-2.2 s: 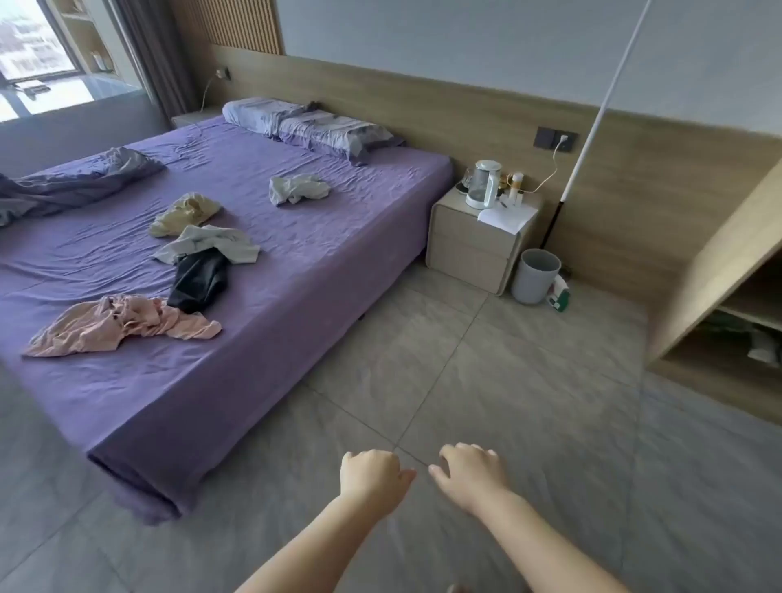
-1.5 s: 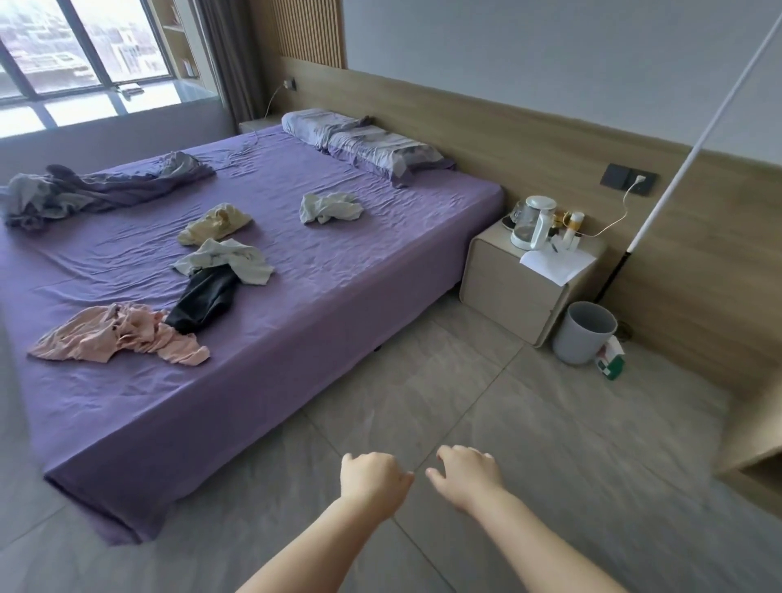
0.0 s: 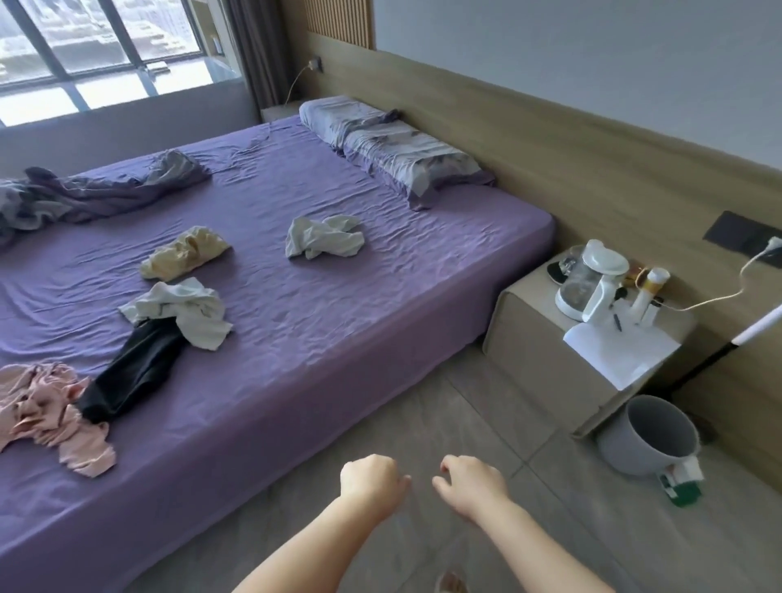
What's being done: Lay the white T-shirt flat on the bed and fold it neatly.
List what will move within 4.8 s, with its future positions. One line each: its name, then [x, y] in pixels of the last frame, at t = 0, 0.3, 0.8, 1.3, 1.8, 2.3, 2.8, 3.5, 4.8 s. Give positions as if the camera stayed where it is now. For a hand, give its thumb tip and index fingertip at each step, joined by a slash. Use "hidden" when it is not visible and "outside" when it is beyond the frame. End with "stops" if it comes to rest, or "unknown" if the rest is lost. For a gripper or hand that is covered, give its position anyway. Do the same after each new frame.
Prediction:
white T-shirt: [325, 236] [325, 236] [325, 236] [325, 236] [325, 236] [325, 236] [325, 236] [320, 235] [333, 251]
left hand: [407, 471]/[387, 482] [421, 430]/[400, 446] [403, 341]/[388, 355] [385, 292]/[372, 306] [385, 252]/[375, 268] [359, 233]/[352, 250] [331, 213]/[324, 226] [324, 208]/[319, 218] [308, 209]/[306, 215]
right hand: [433, 471]/[442, 464] [440, 420]/[447, 418] [428, 328]/[438, 333] [401, 280]/[410, 285] [398, 239]/[405, 243] [372, 220]/[381, 225] [346, 206]/[356, 212] [334, 210]/[339, 215] [321, 204]/[328, 206]

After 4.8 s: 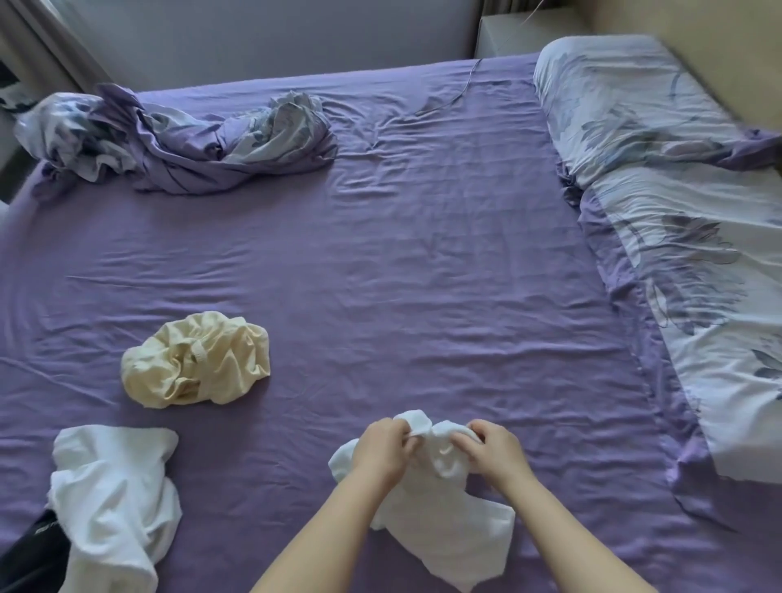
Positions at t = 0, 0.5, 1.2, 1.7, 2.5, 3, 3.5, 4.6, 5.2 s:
white T-shirt: [434, 501] [439, 526] outside outside outside outside outside outside outside
left hand: [418, 430]/[406, 440] [453, 496]/[444, 468] outside unknown
right hand: [453, 432]/[468, 449] [486, 533]/[479, 469] outside unknown

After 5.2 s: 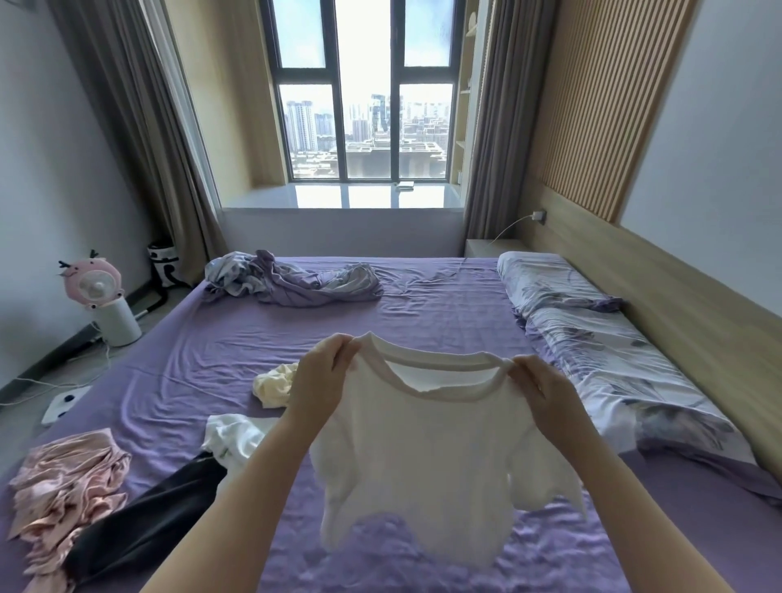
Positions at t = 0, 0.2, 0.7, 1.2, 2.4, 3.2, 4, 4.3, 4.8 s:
white T-shirt: [430, 455] [420, 456] [405, 509] [424, 565] [424, 475] [426, 493] stops
left hand: [354, 343]/[357, 351] [324, 335]/[329, 348] [339, 368]/[335, 377] [386, 410]/[378, 417] [383, 397]/[378, 403] [426, 460]/[427, 449] [475, 456]/[481, 441] [494, 468]/[489, 450] [485, 472]/[478, 451]
right hand: [514, 369]/[508, 369] [513, 371]/[505, 371] [489, 398]/[527, 433] [485, 432]/[507, 453] [451, 406]/[458, 417] [434, 452]/[435, 445] [494, 454]/[493, 449] [506, 452]/[514, 440] [500, 472]/[517, 445]

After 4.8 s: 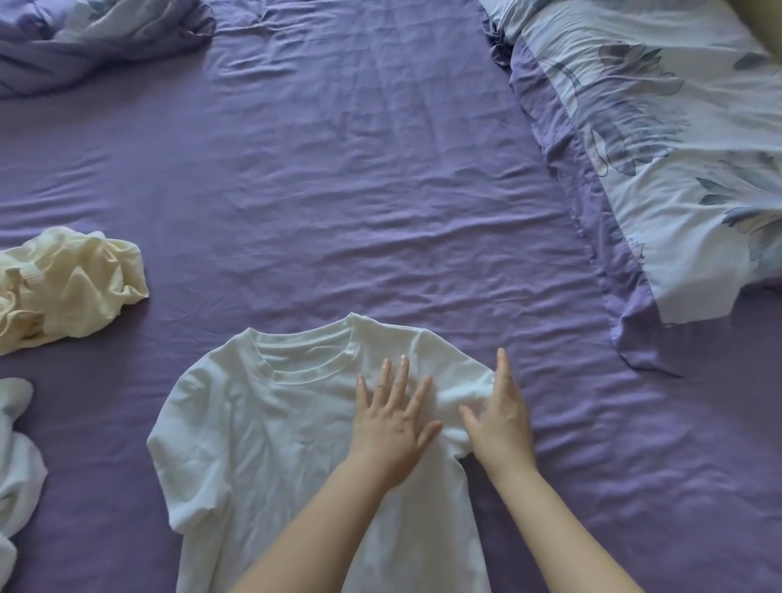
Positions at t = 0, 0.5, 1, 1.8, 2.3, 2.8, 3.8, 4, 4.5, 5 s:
white T-shirt: [324, 489] [319, 496] [336, 504] [349, 523] [333, 516] [299, 519] [294, 506] [284, 512] [280, 544] [320, 556]
left hand: [440, 417]/[427, 367] [449, 399]/[478, 356] [502, 380]/[497, 371] [397, 413]/[401, 388] [210, 426]/[157, 383] [171, 421]/[157, 425] [125, 427]/[111, 395] [136, 434]/[123, 407] [215, 487]/[204, 413] outside/[292, 547]
right hand: [468, 405]/[500, 349] [461, 421]/[508, 383] [474, 441]/[498, 417] [420, 468]/[426, 439] [266, 521]/[260, 485] [195, 458]/[194, 407] [172, 457]/[184, 396] [171, 483]/[217, 419] [253, 521]/[305, 437] outside/[386, 543]

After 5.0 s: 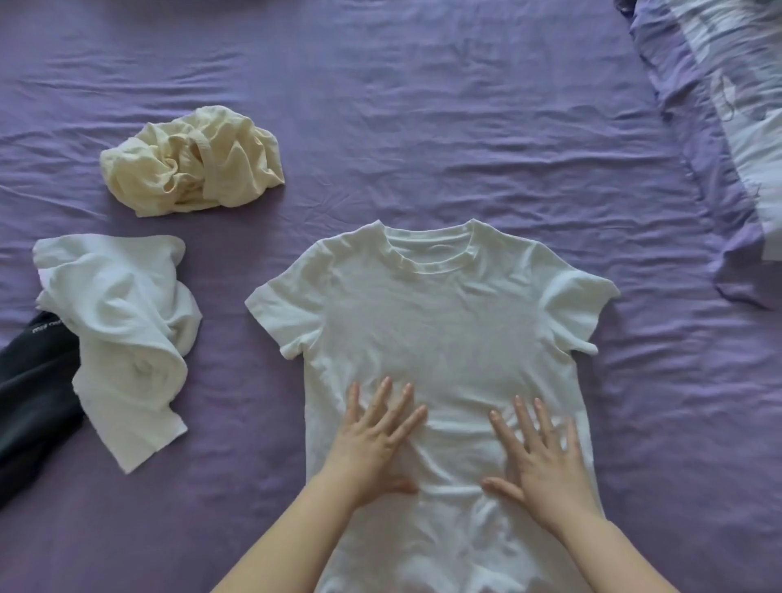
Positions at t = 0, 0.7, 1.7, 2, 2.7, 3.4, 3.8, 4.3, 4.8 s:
white T-shirt: [442, 410] [455, 417] [449, 423] [452, 424] [445, 424] [443, 363] [455, 355] [448, 360] [437, 365]
left hand: [419, 478]/[422, 398] [438, 580]/[435, 503] outside/[431, 548] [403, 574]/[420, 548] [464, 524]/[467, 469] [570, 336]/[563, 318] [543, 271]/[553, 283] [511, 278]/[516, 259] [482, 294]/[503, 285]
right hand: [481, 476]/[497, 409] [551, 531]/[558, 491] outside outside/[494, 583] [487, 508]/[485, 458] [579, 287]/[578, 252] [567, 273]/[570, 250] [567, 325]/[564, 303] [512, 372]/[512, 339]

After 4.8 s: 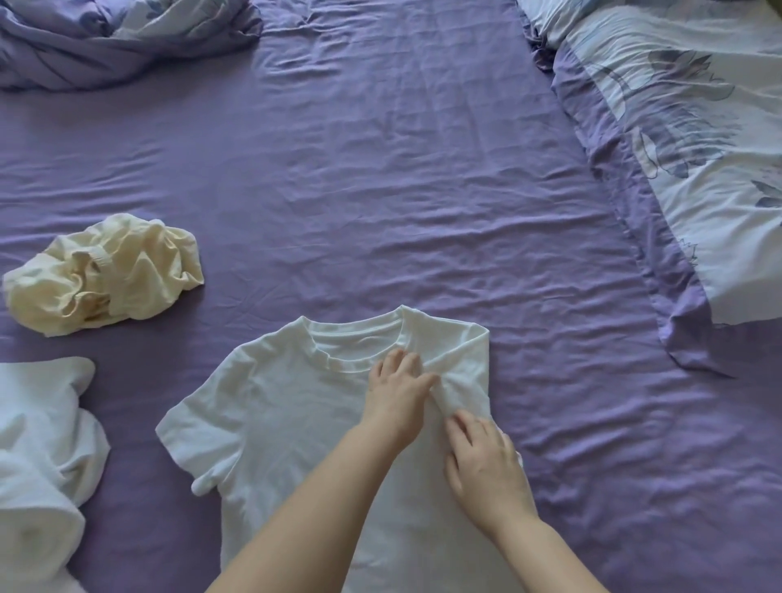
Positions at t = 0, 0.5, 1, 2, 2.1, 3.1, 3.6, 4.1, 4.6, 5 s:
white T-shirt: [367, 483] [368, 483] [349, 486] [365, 509] [368, 517] [381, 532] [363, 504] [362, 442] [376, 417] [366, 425]
left hand: [414, 391]/[438, 375] [206, 411]/[189, 367] [198, 403]/[177, 414] [289, 460]/[295, 409] [324, 528]/[333, 470] outside [340, 514]/[329, 528] [324, 354]/[313, 372] [324, 320]/[320, 330] [389, 381]/[393, 373]
right hand: [452, 483]/[450, 441] [284, 439]/[278, 401] [241, 416]/[248, 383] [347, 502]/[346, 447] [366, 548]/[364, 485] outside [409, 517]/[407, 516] [398, 360]/[400, 365] [389, 323]/[390, 321] [416, 371]/[421, 354]

